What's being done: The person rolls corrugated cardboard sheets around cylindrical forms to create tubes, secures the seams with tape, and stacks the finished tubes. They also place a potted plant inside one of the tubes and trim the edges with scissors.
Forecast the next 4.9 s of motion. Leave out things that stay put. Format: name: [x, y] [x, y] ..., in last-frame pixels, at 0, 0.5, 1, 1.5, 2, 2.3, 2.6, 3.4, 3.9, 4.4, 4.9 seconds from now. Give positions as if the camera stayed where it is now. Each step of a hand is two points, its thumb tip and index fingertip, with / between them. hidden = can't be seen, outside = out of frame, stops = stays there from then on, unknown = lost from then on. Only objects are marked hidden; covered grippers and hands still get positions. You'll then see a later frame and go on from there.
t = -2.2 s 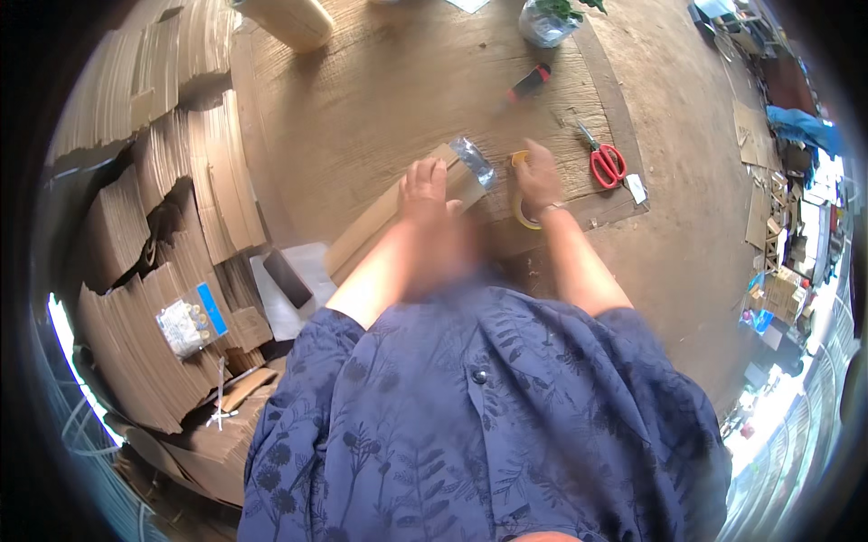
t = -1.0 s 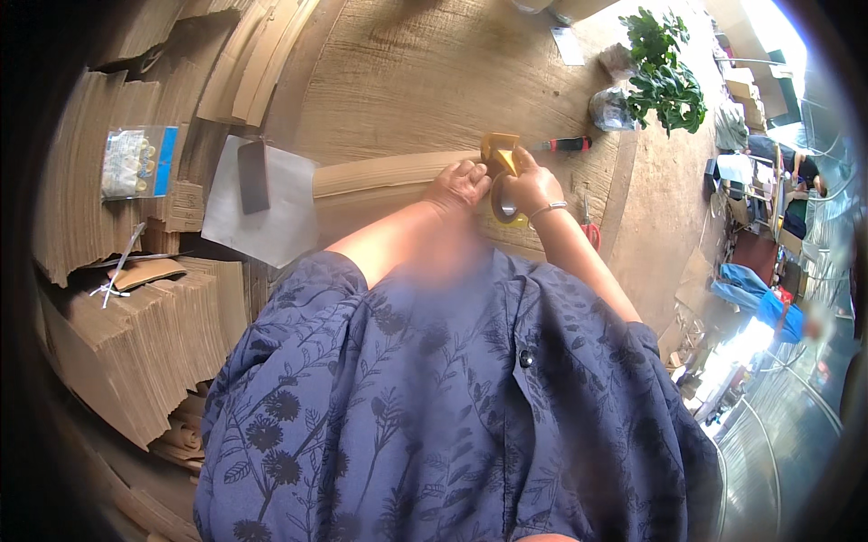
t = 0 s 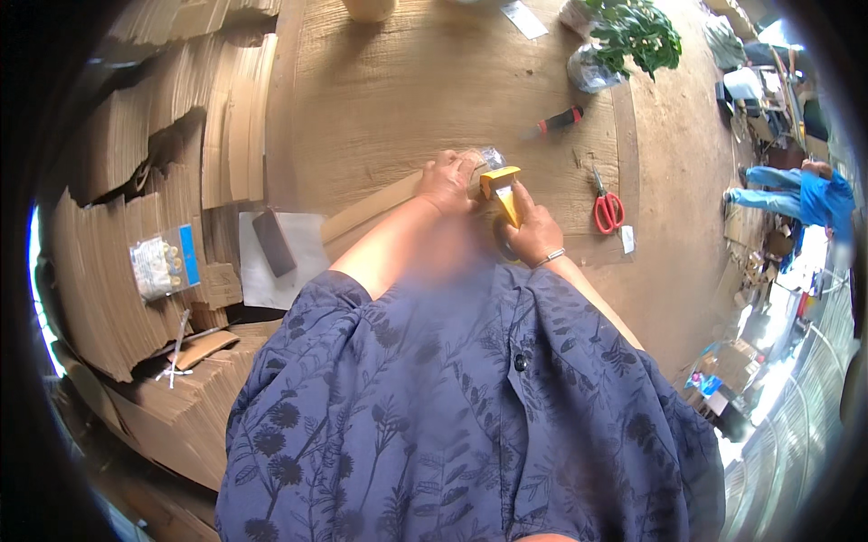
rolled cardboard tube with taped end: [407, 203] [415, 202] [415, 157] [393, 145] [356, 114] [376, 111] [377, 98] [376, 162] [355, 140] [338, 125] [338, 115]
yellow tape dispenser: [505, 201] [520, 252] [472, 162] [489, 183] [433, 87] [482, 153] [439, 108] [450, 142] [424, 120] [472, 154] [413, 113]
left hand: [476, 198]/[471, 155] [470, 212]/[462, 144] [452, 146]/[439, 101] [436, 149]/[437, 93] [424, 112]/[404, 59] [410, 109]/[396, 55] [395, 96]/[385, 54] [425, 151]/[407, 103] [373, 102]/[353, 74] [383, 122]/[364, 69] [363, 106]/[356, 62]
right hand: [503, 223]/[515, 181] [529, 291]/[537, 242] [480, 193]/[485, 154] [499, 214]/[501, 171] [445, 119]/[445, 79] [498, 183]/[489, 146] [456, 131]/[447, 100] [473, 174]/[463, 132] [442, 145]/[431, 113] [490, 187]/[478, 145] [430, 129]/[422, 108]

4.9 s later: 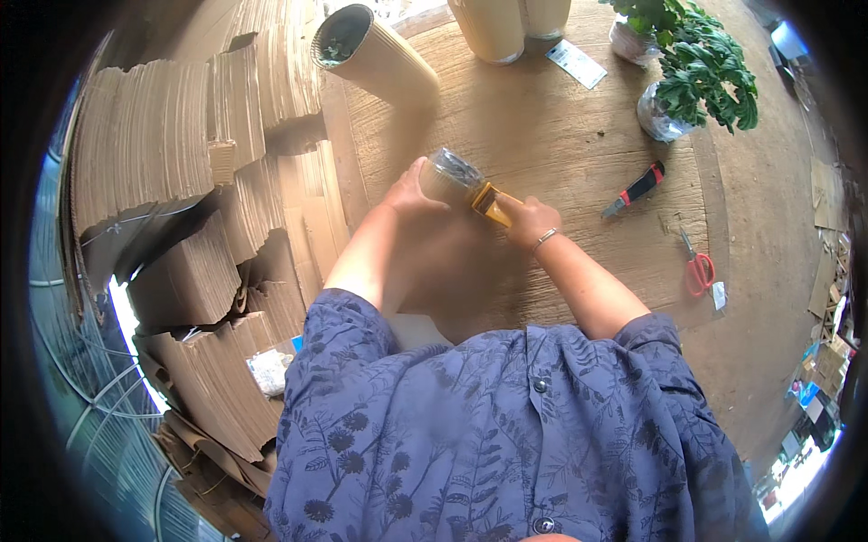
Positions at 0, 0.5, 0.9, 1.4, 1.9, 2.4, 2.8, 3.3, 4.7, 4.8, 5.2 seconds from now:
rolled cardboard tube with taped end: [420, 220] [479, 271] [455, 271] [451, 245] [447, 258] [470, 256] [478, 256] [482, 233] [487, 297] [495, 291] [497, 293]
yellow tape dispenser: [494, 207] [556, 271] [536, 266] [515, 230] [595, 266] [556, 262] [601, 255] [590, 317] [613, 257] [605, 256] [580, 358]
left hand: [443, 208]/[422, 157] [505, 266]/[495, 212] [500, 246]/[468, 197] [460, 224]/[446, 178] [500, 256]/[497, 200] [516, 289]/[500, 228] [538, 288]/[547, 227] [553, 237]/[542, 185] [548, 311]/[547, 245] [549, 300]/[540, 236] [543, 288]/[534, 233]
right hand: [514, 223]/[502, 199] [572, 294]/[563, 264] [566, 295]/[544, 255] [536, 247]/[527, 230] [611, 286]/[609, 251] [582, 272]/[567, 258] [619, 265]/[604, 246] [593, 324]/[594, 295] [620, 263]/[601, 233] [609, 264]/[599, 235] [590, 376]/[585, 347]

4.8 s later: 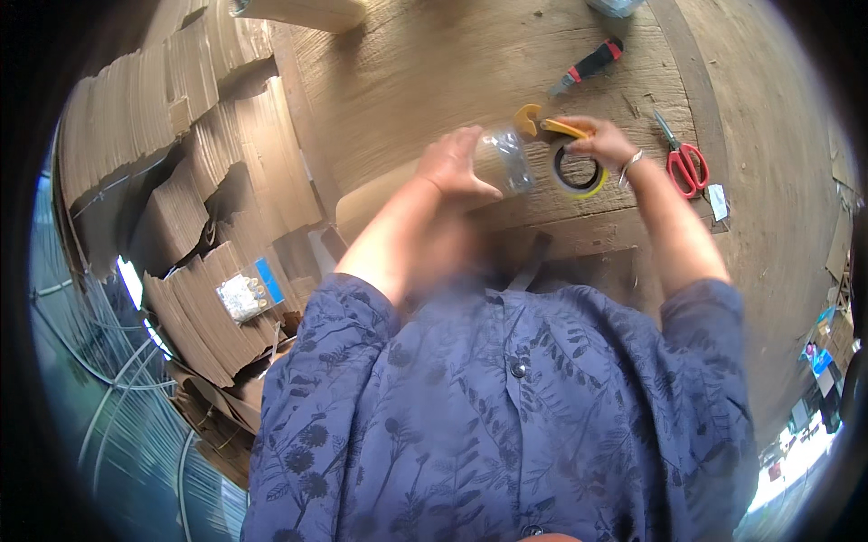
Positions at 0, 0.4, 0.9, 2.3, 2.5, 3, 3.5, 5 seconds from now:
rolled cardboard tube with taped end: [431, 187] [436, 191] [423, 175] [491, 129] [497, 191] [475, 213] [487, 215] [450, 219]
yellow tape dispenser: [563, 144] [545, 266] [511, 262] [626, 202] [630, 198] [568, 226] [558, 229] [561, 252]
left hand: [494, 193]/[479, 125] [486, 180]/[475, 125] [497, 164]/[477, 105] [447, 120]/[437, 97] [447, 207]/[457, 185] [464, 305]/[486, 273] [440, 192]/[440, 149] [419, 297]/[420, 267]
right hand: [566, 151]/[554, 123] [559, 288]/[552, 254] [507, 270]/[496, 241] [629, 218]/[659, 167] [637, 223]/[667, 163] [583, 253]/[604, 172] [591, 260]/[573, 200] [593, 265]/[560, 218]

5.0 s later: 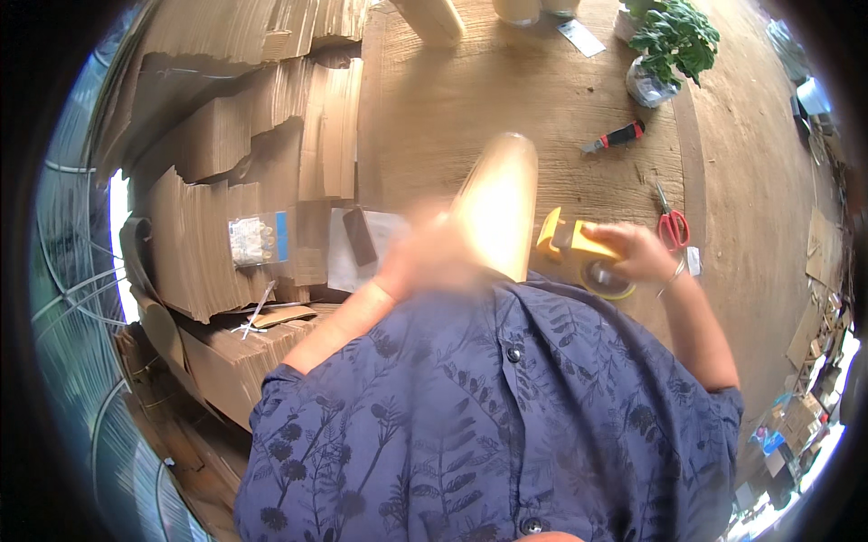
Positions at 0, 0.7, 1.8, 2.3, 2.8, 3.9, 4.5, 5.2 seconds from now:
rolled cardboard tube with taped end: [494, 214] [432, 212] [410, 147] [484, 134] [507, 81] outside stops
yellow tape dispenser: [583, 251] [495, 210] [575, 222] [580, 216] stops
left hand: [467, 258]/[474, 234] [393, 237]/[412, 228] [373, 136]/[386, 133] [451, 101]/[446, 102] [390, 233]/[386, 224] [401, 298]/[401, 290] [397, 292]/[399, 284] [255, 357]/[230, 361]
right hand: [602, 269]/[584, 229] [503, 212]/[475, 190] [574, 231]/[584, 205] [505, 221]/[482, 184] [514, 43]/[514, 45] [503, 233]/[494, 227] [564, 261]/[558, 251] [486, 255]/[483, 246]

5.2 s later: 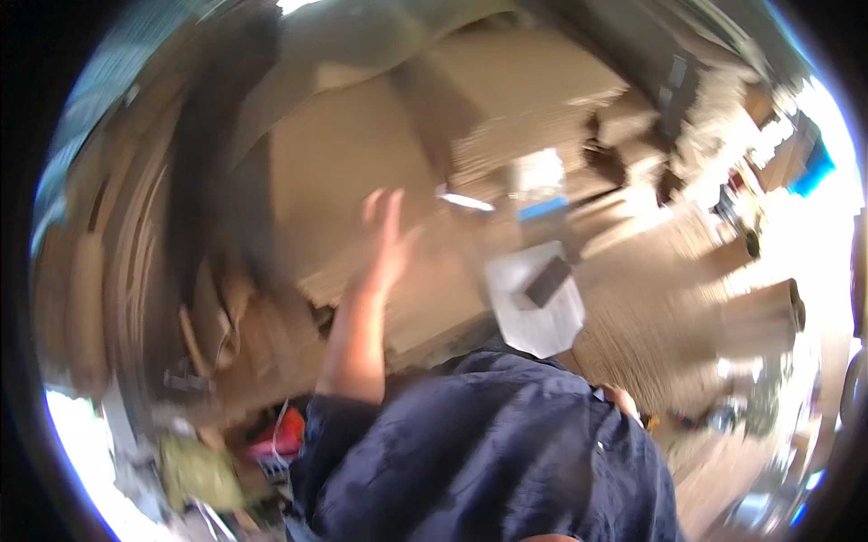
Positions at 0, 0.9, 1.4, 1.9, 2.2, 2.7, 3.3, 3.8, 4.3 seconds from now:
large corrugated cardboard sheet: [346, 47] [346, 47] [346, 47] [346, 47] [346, 47] [304, 73] [311, 64] [375, 169] [524, 210]
left hand: [409, 231]/[392, 195] [362, 207]/[344, 175] [341, 218]/[334, 184] [409, 227]/[376, 186] [402, 218]/[383, 179] [334, 84]/[345, 91] [351, 84]/[361, 87] [387, 250]/[415, 252] [301, 231]/[290, 196]
right hand: [594, 393]/[593, 386] [561, 399]/[559, 396] [558, 400]/[555, 397] [567, 364]/[565, 358] [543, 338]/[539, 330] [543, 352]/[534, 343] [548, 326]/[544, 321] [452, 173]/[463, 165] [603, 217]/[596, 214]

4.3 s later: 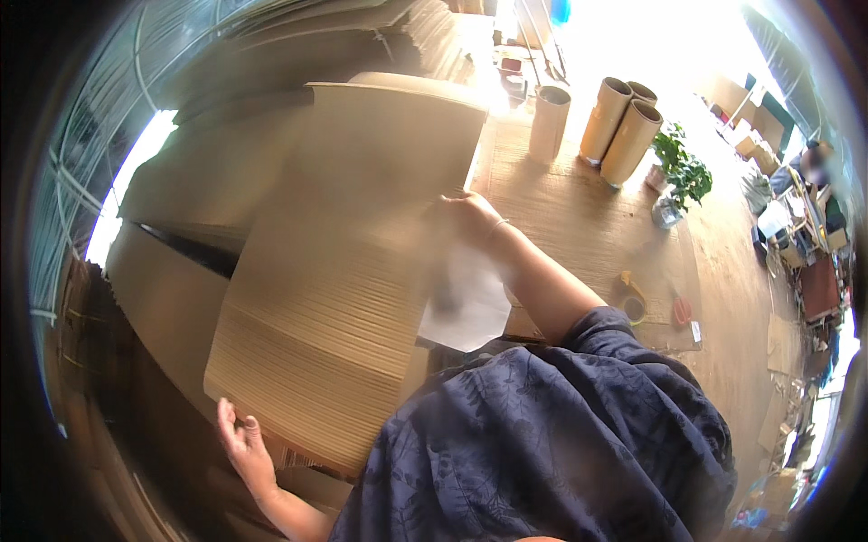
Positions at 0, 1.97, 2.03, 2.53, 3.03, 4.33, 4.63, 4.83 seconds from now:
cardboard tube with a plant inside: [548, 125] [639, 171] [641, 174] [648, 171] stops
large corrugated cardboard sheet: [350, 264] [450, 194] [452, 192] [464, 183] [464, 212] [533, 237] [563, 183] [597, 125]
left hand: [245, 418]/[217, 401] [403, 162]/[365, 169] [398, 135]/[364, 149] [409, 62]/[410, 85] [268, 258]/[225, 265] [482, 321]/[480, 324] [496, 250]/[482, 241] [482, 144]/[473, 144]
right hand: [428, 204]/[423, 207] [634, 165]/[634, 169] [638, 168]/[637, 171] [566, 208]/[567, 203] [499, 188]/[493, 189] [586, 280]/[575, 261] [619, 231]/[614, 211] [647, 211]/[649, 197]

